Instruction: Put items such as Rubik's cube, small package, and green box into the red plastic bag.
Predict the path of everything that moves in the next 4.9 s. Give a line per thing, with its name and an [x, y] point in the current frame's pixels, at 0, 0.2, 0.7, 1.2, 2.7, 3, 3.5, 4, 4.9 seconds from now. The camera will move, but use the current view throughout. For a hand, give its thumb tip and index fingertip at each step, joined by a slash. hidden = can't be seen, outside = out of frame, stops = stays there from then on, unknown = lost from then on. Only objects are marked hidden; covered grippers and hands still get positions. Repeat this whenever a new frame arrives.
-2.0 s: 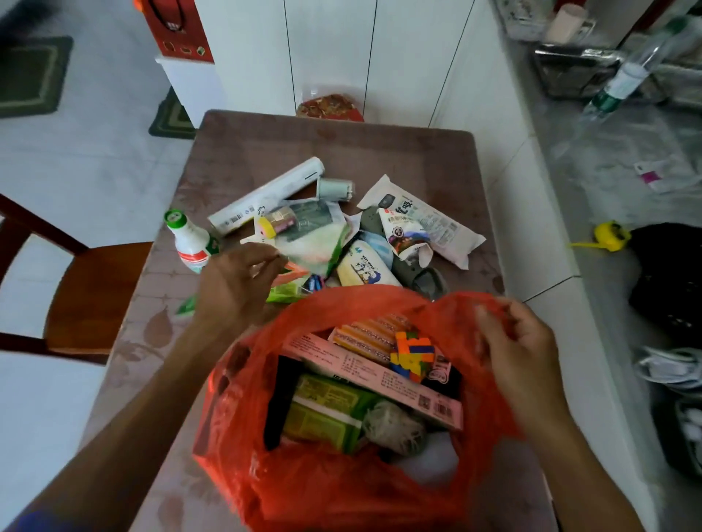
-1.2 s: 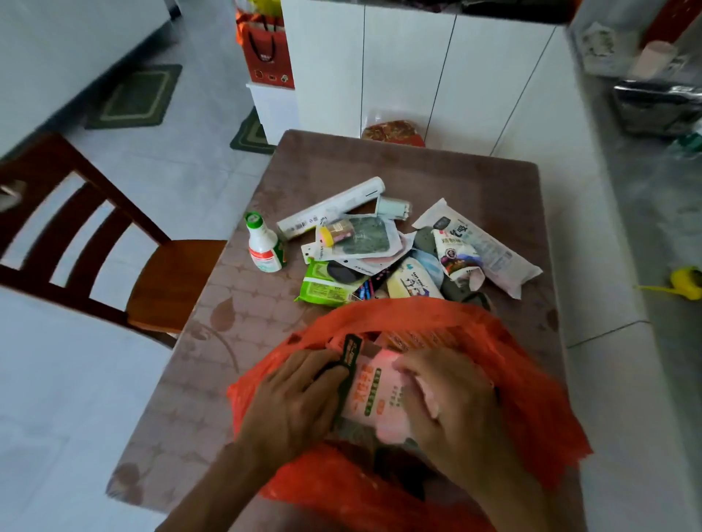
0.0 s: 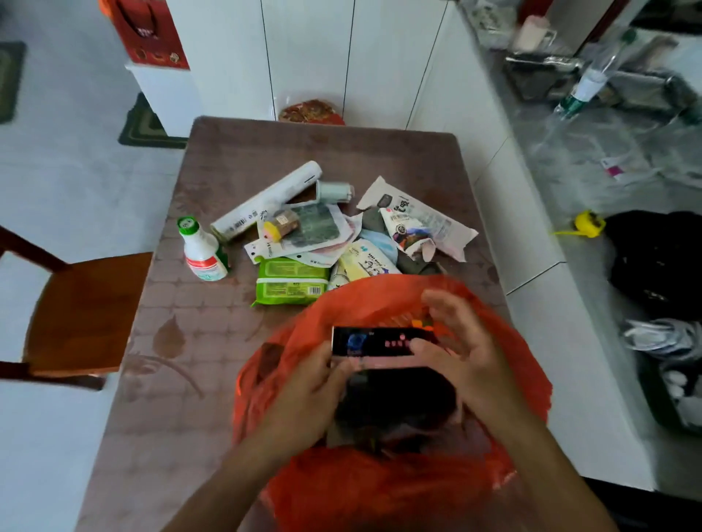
red plastic bag: [389, 400] [389, 400] [389, 400] [384, 397] [371, 388] [355, 390] [379, 375] [374, 371] [382, 373]
black eye mask package: [393, 384] [400, 395] [375, 375] [386, 376] [392, 366] [390, 370] [400, 348] [400, 348] [373, 314]
green wet wipes pack: [292, 282] [292, 282] [292, 282] [292, 275] [356, 430] [347, 413] stops
left hand: [347, 363]/[354, 356] [350, 371]/[348, 350] [277, 282]/[248, 282] [279, 270]/[271, 272] [387, 520]/outside [357, 422]/[340, 399] [306, 354]/[309, 304] [342, 510]/[337, 463] [299, 331]/[300, 308]
right hand: [409, 353]/[421, 304] [376, 426]/[364, 389] [386, 379]/[384, 343] [448, 341]/[450, 321] [398, 449]/[345, 414] [409, 402]/[399, 355] [558, 330]/[527, 281] [542, 304]/[515, 281] [377, 296]/[367, 289]

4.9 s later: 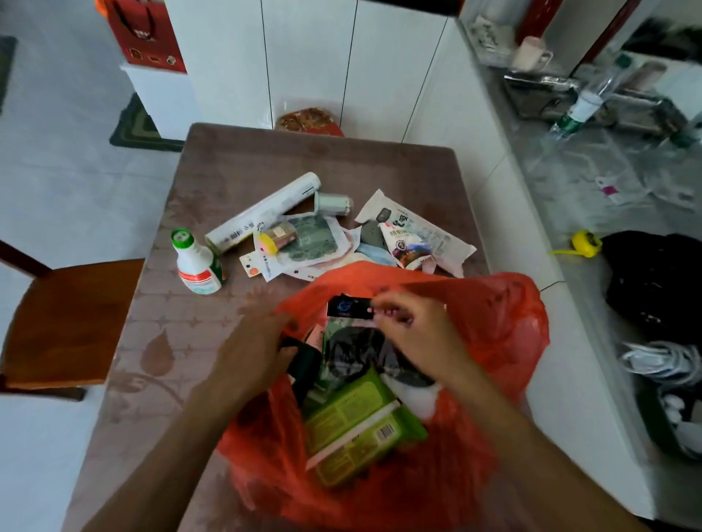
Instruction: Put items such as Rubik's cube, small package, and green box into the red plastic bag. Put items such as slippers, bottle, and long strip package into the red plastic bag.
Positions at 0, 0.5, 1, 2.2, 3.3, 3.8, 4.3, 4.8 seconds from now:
red plastic bag: [378, 395] [353, 384] [367, 392] [355, 420] [333, 418] [348, 413] [360, 426] [365, 405]
small white printed pouch: [406, 245] [412, 245] [352, 377] [334, 356] [334, 356] hidden hidden hidden
baby wipes pack: [362, 277] [362, 277] [362, 277] [339, 412] [351, 416] [351, 416] [351, 416] [365, 414]
blue disposable gloves packet: [375, 255] [375, 255] [375, 255] [375, 255] [350, 285] [349, 352] [375, 346] [388, 340]
left hand: [296, 353]/[296, 329] [269, 371]/[287, 370] [291, 338]/[319, 328] [269, 345]/[300, 315] [277, 376]/[310, 357] [245, 312]/[270, 278] [267, 361]/[304, 341] [373, 369]/[362, 337]
right hand: [378, 320]/[367, 311] [429, 238]/[434, 241] [394, 396]/[376, 391] [373, 448]/[337, 387] [375, 306]/[378, 305] [405, 386]/[397, 382] [362, 367]/[354, 346] [400, 341]/[400, 345]

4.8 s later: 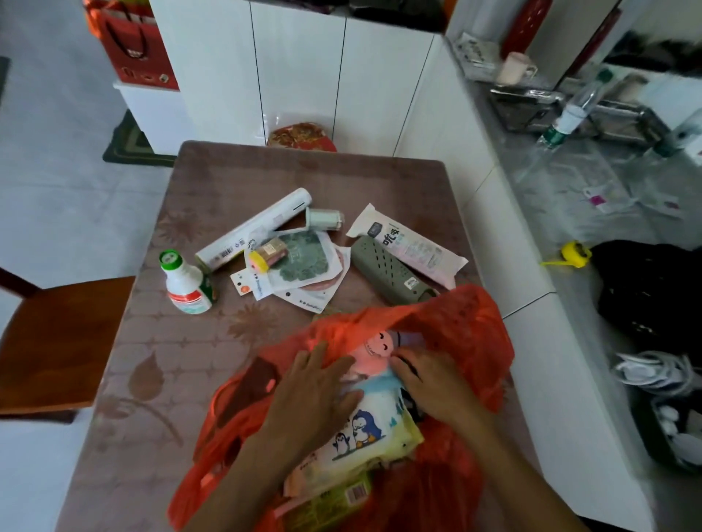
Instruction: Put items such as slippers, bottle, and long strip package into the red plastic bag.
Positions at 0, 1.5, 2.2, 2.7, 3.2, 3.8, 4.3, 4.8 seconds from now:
red plastic bag: [356, 428] [356, 446] [343, 442] [374, 451] [365, 471] [365, 471] outside [409, 506]
baby wipes pack: [356, 437] [404, 458] stops
blue disposable gloves packet: [378, 360] [377, 386] stops
green, white and orange plastic gadget: hidden [272, 354] [275, 315] [277, 284] [473, 419] [491, 416] [538, 524] hidden
left hand: [364, 390]/[353, 356] [337, 383]/[329, 406] unknown
right hand: [392, 359]/[392, 362] [387, 359]/[382, 346] [453, 409]/[449, 372] [593, 393]/[599, 439] [495, 404]/[491, 394] [505, 411]/[490, 403] [680, 411]/[624, 397] [691, 301]/[682, 332]

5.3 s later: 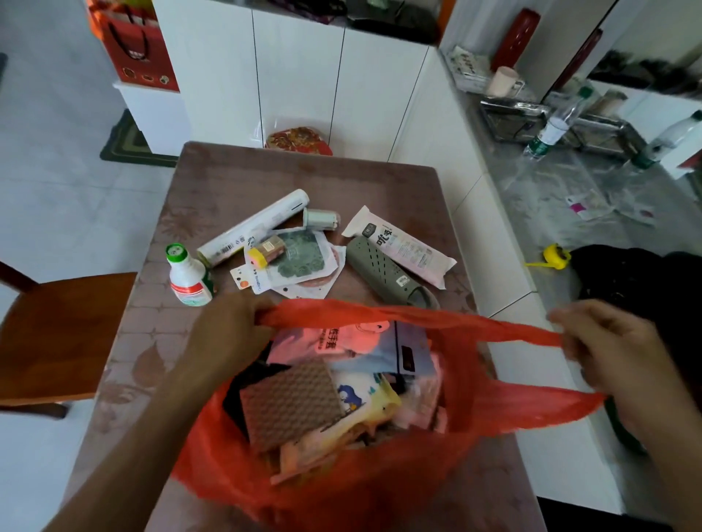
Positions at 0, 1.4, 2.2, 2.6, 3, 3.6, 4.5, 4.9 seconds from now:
red plastic bag: [340, 411] [324, 398] [354, 409] [323, 384] [323, 384] [352, 419] [356, 412] [331, 396]
gray-green perforated slipper: [391, 275] [360, 398] [350, 363] [320, 352] [311, 369] [311, 369] [347, 371] [325, 370]
white bottle with green cap: [190, 277] [190, 277] [190, 277] [187, 274] [191, 281] [410, 411] [435, 443] [435, 443]
left hand: [274, 326]/[282, 313] [247, 331]/[258, 264] [310, 391]/[321, 327] [188, 269]/[162, 240] [197, 273]/[178, 257] [438, 430]/[436, 397] [421, 388]/[420, 361] [282, 315]/[288, 299]
right hand: [549, 315]/[542, 328] [414, 417]/[388, 352] [452, 360]/[465, 329] [379, 345]/[377, 341] [489, 392]/[498, 373] [618, 412]/[551, 361] [556, 385]/[542, 366] [371, 362]/[364, 328]

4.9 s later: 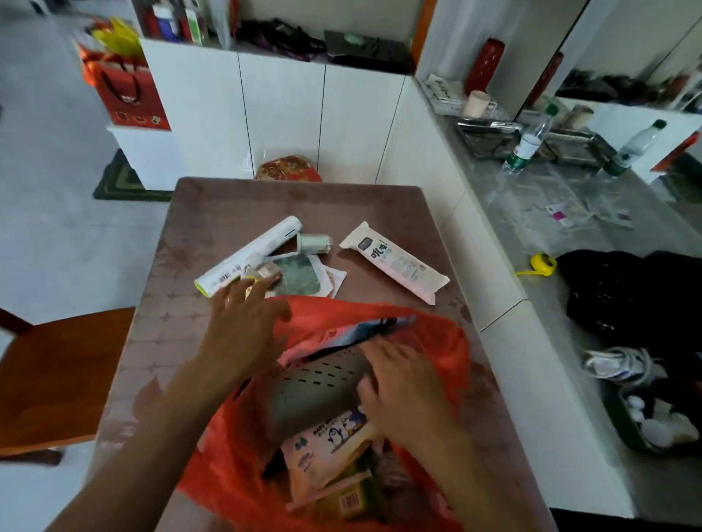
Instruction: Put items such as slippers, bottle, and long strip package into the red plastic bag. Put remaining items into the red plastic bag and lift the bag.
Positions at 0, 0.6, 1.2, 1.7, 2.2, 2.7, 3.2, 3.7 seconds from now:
red plastic bag: [335, 417] [351, 394] [342, 421] [338, 428] [349, 420] [361, 438] [345, 384] [337, 374]
gray-green perforated slipper: [327, 389] [351, 345] stops
long white pack of straws: [395, 261] [397, 260] [475, 250] [328, 370] [338, 386] [350, 398] stops
small jar with yellow lid: [264, 273] [264, 273] [264, 273] [264, 273] [264, 273] [264, 273] [267, 276] [248, 281]
left hand: [282, 338]/[287, 322] [275, 320]/[299, 313] [284, 370]/[251, 337] [221, 408]/[221, 327] [284, 419]/[292, 374] [284, 391]/[295, 370] [261, 294]/[261, 273] [259, 288]/[244, 274]
right hand: [371, 378]/[362, 345] [405, 299]/[422, 271] [450, 299]/[442, 287] [379, 419]/[383, 379] [369, 405]/[368, 343] [467, 395]/[467, 396] [452, 344]/[440, 333] [442, 343]/[437, 334]

